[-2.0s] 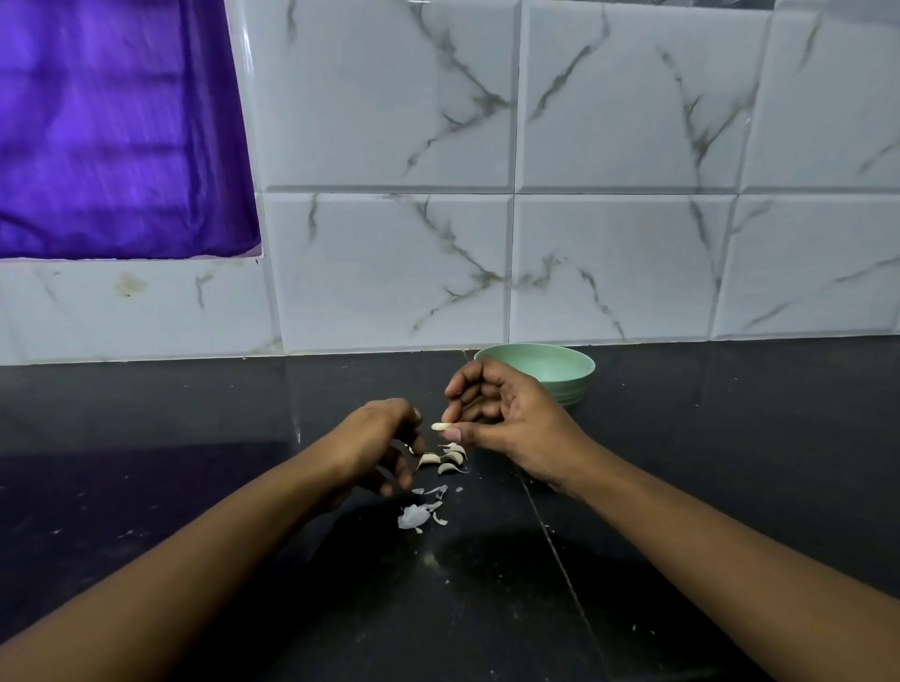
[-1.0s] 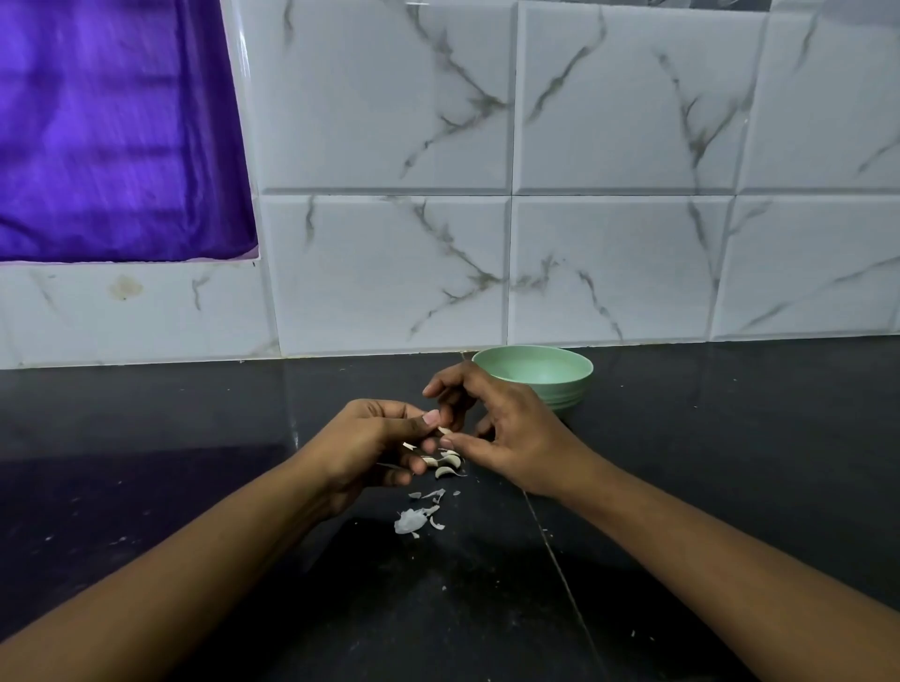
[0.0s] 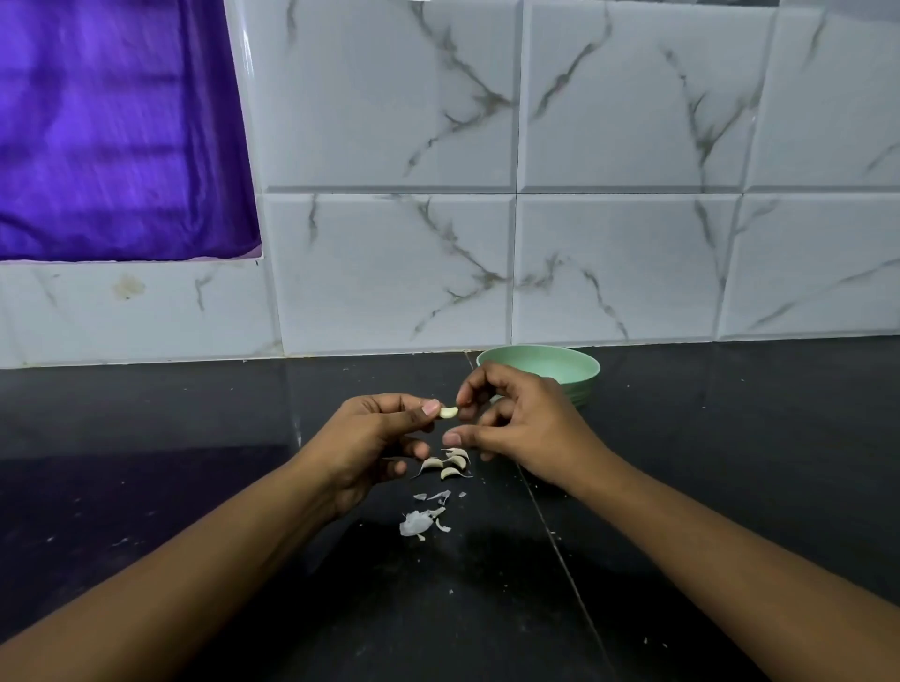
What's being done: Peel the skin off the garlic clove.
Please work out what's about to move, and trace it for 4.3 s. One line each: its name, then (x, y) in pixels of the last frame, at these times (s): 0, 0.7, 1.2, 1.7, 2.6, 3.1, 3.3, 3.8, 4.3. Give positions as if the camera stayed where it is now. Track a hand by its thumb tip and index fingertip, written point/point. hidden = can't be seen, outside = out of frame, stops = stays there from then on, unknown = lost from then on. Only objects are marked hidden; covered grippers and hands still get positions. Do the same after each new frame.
left hand: (442, 409)/(447, 415) (449, 413)/(453, 419) (452, 411)/(459, 409) (454, 420)/(459, 420) (442, 407)/(447, 409) (458, 424)/(460, 430) (454, 425)/(456, 431) (446, 415)/(450, 418) (454, 419)/(457, 432)
right hand: (440, 445)/(459, 410) (450, 422)/(455, 411) (456, 407)/(451, 408) (459, 403)/(456, 407) (463, 406)/(471, 412) (444, 422)/(452, 418) (452, 422)/(452, 419) (473, 401)/(453, 386) (452, 435)/(457, 411)

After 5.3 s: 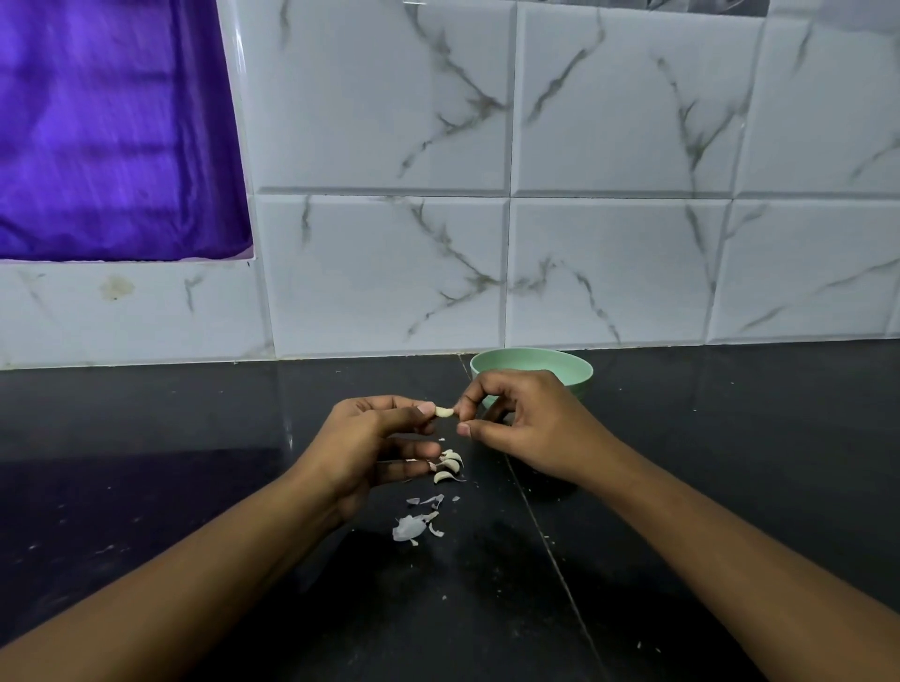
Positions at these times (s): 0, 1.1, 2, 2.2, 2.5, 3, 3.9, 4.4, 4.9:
small peeled garlic clove: (444, 412) (431, 424) (429, 427) (428, 423) (438, 422) (453, 418) (491, 379) (579, 329) (560, 436)
light green bowl: (532, 375) (532, 375) (532, 375) (532, 375) (532, 375) (532, 375) (532, 375) (535, 380) (562, 395)
left hand: (435, 410)/(440, 415) (417, 420)/(425, 421) (413, 418)/(419, 421) (413, 416)/(419, 419) (430, 422)/(435, 405) (431, 406)/(439, 405) (419, 365)/(423, 373) (488, 385)/(488, 383) (499, 399)/(507, 377)
right hand: (455, 429)/(462, 423) (449, 466)/(472, 473) (450, 466)/(460, 445) (455, 453)/(436, 443) (450, 457)/(448, 418) (451, 427)/(446, 414) (492, 379)/(481, 373) (578, 334)/(573, 319) (581, 374)/(556, 373)

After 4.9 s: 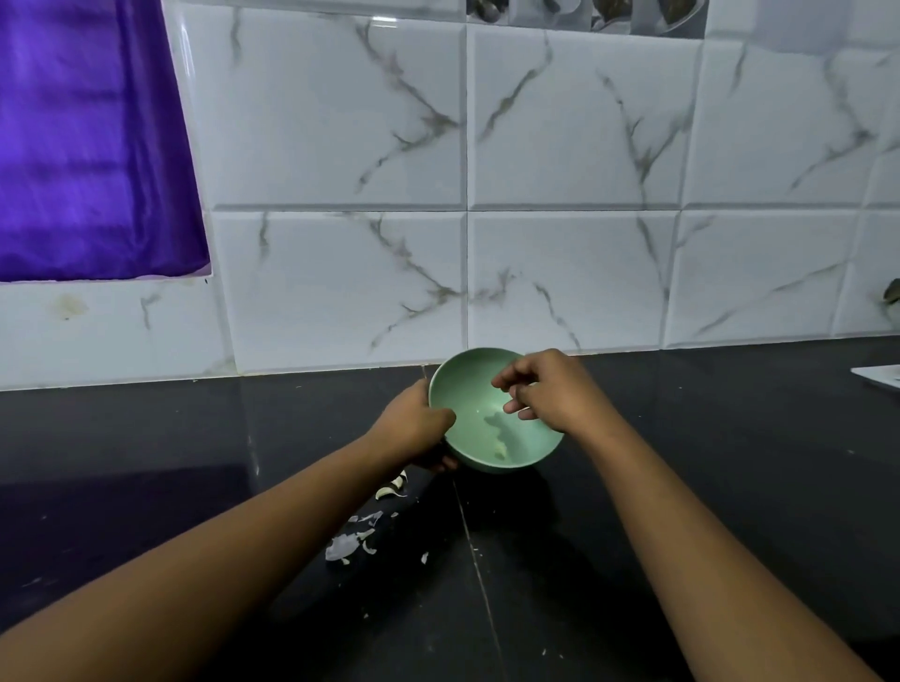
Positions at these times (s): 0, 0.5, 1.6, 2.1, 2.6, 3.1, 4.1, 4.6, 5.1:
garlic clove with papery skin: (395, 470) (395, 470) (386, 448) (377, 441) (384, 450) (387, 452) (367, 432) (381, 438) (387, 442)
light green bowl: (496, 409) (481, 414) (477, 403) stops
left hand: (442, 414)/(451, 392) (443, 378)/(426, 396) (374, 454)/(380, 441) (374, 445)/(376, 445) (383, 453)/(382, 456) (385, 454)/(387, 455) (363, 434)/(365, 429) (379, 444)/(375, 438) (382, 443)/(378, 445)
right hand: (521, 387)/(497, 387) (451, 378)/(433, 375) (389, 450)/(391, 450) (384, 440)/(382, 445) (388, 451)/(389, 458) (386, 452)/(391, 463) (391, 447)/(386, 446) (381, 438)/(381, 441) (388, 432)/(383, 444)

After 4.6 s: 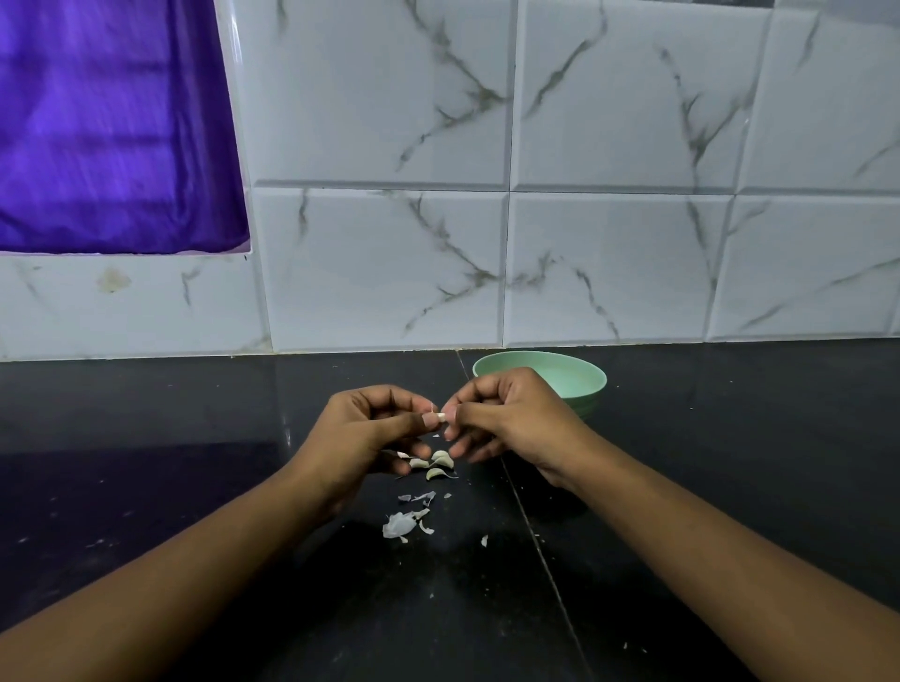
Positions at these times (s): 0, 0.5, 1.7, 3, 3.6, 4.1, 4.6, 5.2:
left hand: (437, 422)/(434, 416) (440, 421)/(437, 423) (437, 414)/(437, 420) (446, 421)/(445, 425) (441, 415)/(438, 415) (443, 420)/(445, 423) (449, 415)/(449, 413) (452, 418)/(453, 401)

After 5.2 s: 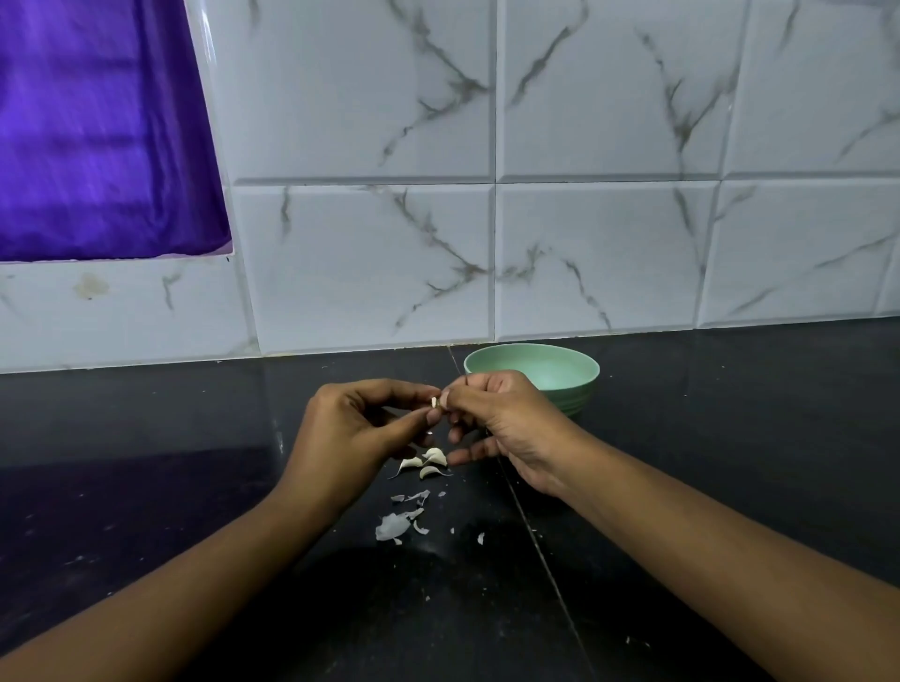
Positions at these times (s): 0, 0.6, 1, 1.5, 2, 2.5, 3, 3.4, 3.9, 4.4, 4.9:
garlic clove with papery skin: (435, 402) (419, 405) (423, 410) (435, 419) (440, 437) (438, 424) (436, 424) (434, 421) (432, 416) (429, 414) (430, 409)
left hand: (443, 415)/(444, 397) (422, 415)/(430, 410) (425, 415)/(422, 422) (437, 424)/(434, 436) (438, 443)/(437, 454) (434, 430)/(436, 440) (431, 429)/(431, 438) (430, 424)/(427, 435) (432, 423)/(434, 434) stops
right hand: (433, 399)/(437, 410) (428, 429)/(446, 425) (445, 389)/(431, 412) (436, 421)/(431, 411) (445, 430)/(443, 429) (437, 423)/(436, 415) (433, 428)/(437, 419) (433, 425)/(438, 423) (436, 409)/(428, 412) (436, 405)/(426, 402) (427, 396)/(436, 401)

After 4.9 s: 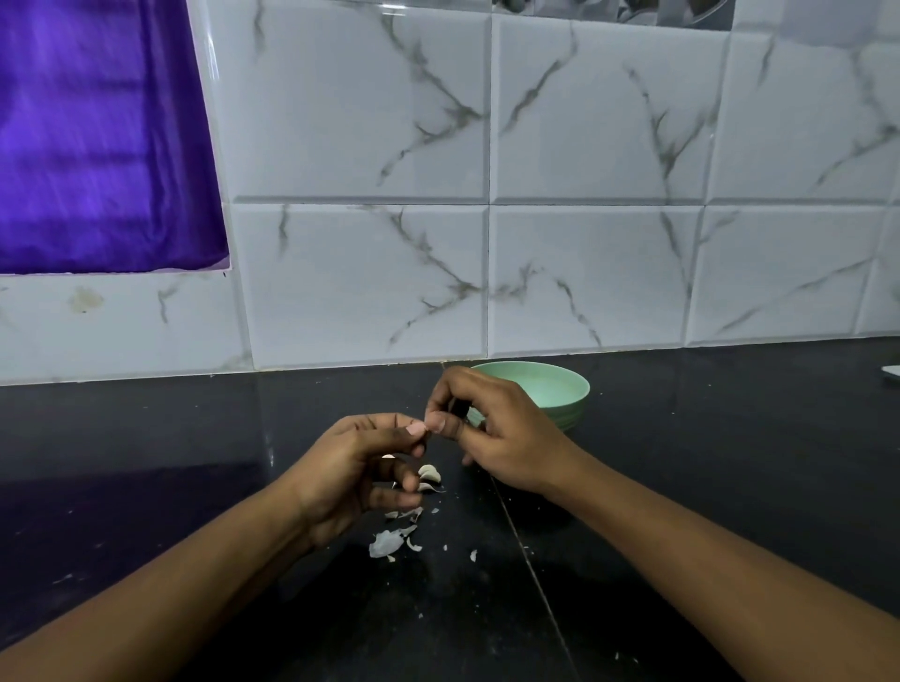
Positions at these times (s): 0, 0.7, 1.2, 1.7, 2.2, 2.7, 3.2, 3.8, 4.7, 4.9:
left hand: (431, 435)/(426, 450) (425, 428)/(427, 438) (414, 414)/(434, 438) (424, 432)/(431, 441) (423, 431)/(427, 444) (432, 437)/(432, 450) (430, 443)/(434, 452) (425, 435)/(421, 469) (435, 437)/(432, 443) (432, 435)/(427, 443)
right hand: (422, 413)/(430, 418) (425, 426)/(424, 420) (430, 429)/(428, 420) (430, 425)/(434, 402) (427, 426)/(428, 396) (440, 415)/(430, 410) (428, 445)/(422, 432) (432, 437)/(431, 425) (433, 431)/(430, 429) (434, 427)/(434, 430)

